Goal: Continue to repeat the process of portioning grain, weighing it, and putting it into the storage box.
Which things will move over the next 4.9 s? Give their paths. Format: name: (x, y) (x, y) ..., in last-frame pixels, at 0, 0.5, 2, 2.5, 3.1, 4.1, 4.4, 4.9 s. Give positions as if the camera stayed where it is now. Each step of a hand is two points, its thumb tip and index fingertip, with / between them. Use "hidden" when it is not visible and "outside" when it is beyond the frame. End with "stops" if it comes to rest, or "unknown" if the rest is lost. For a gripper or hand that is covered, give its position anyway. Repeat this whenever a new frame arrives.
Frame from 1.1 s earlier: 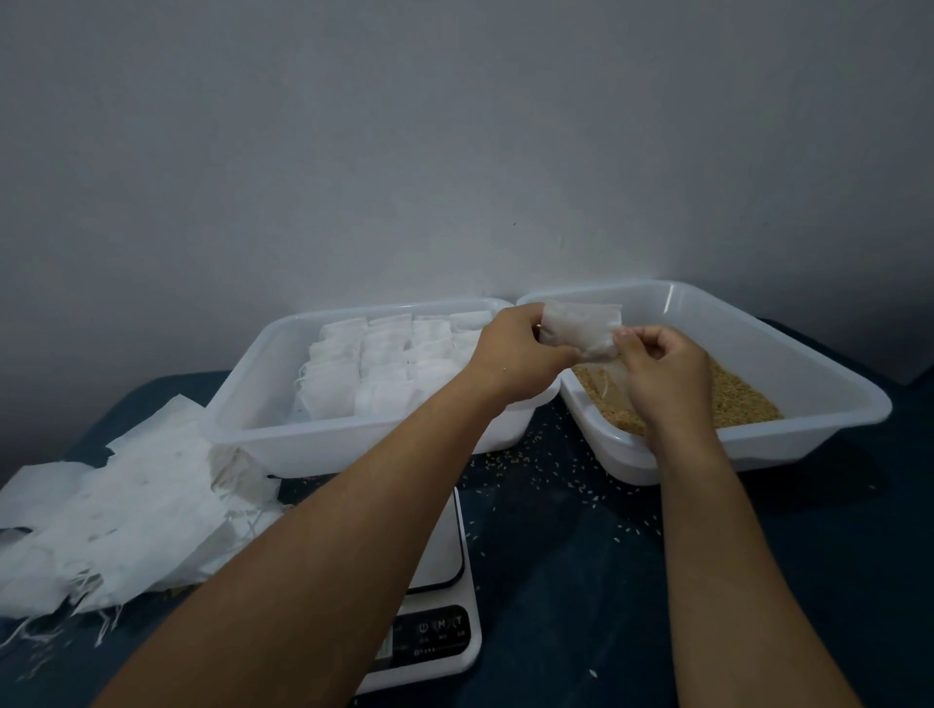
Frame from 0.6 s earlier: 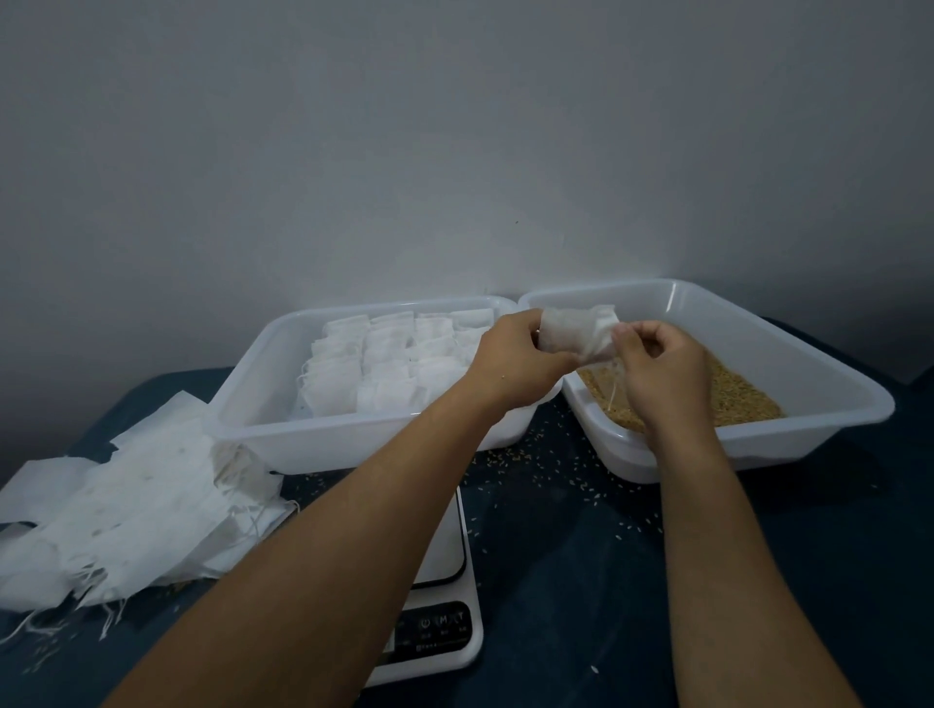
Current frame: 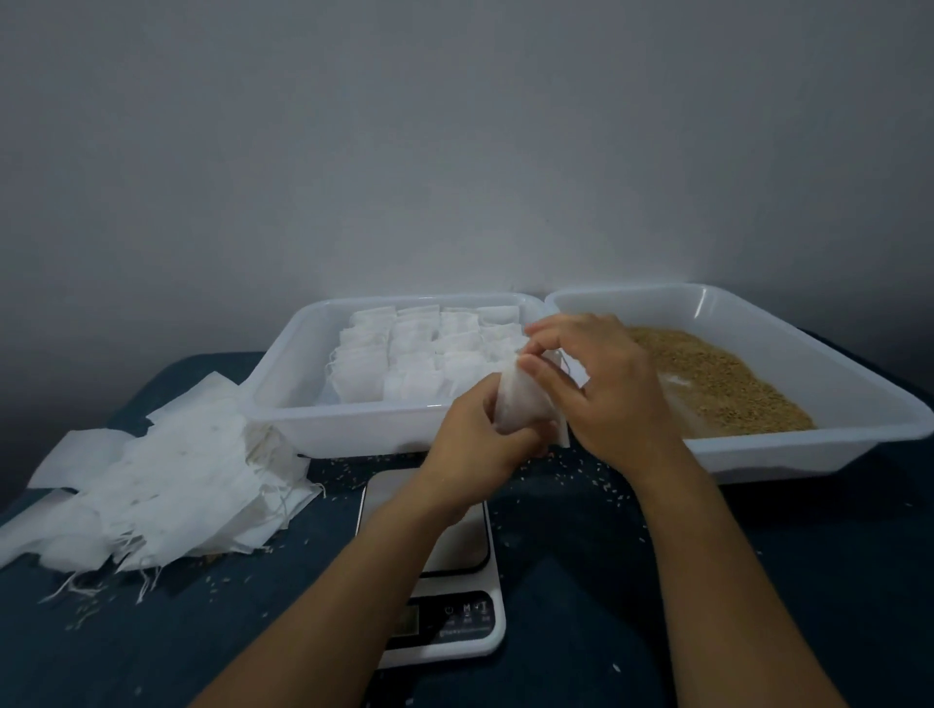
small white grain-filled pouch: (527, 394) (433, 423) (426, 493) (434, 490) (434, 490) (434, 490) (380, 436) (336, 358)
left hand: (551, 428)/(538, 398) (443, 442)/(436, 410) (401, 476)/(401, 447) (361, 464)/(356, 453) (364, 469)/(362, 461) stops
right hand: (529, 353)/(530, 346) (455, 405)/(454, 414) (441, 469)/(439, 428) (487, 453)/(483, 453) (487, 451)/(482, 454) (439, 453)/(449, 463) (373, 394)/(382, 404) (340, 321)/(345, 331)

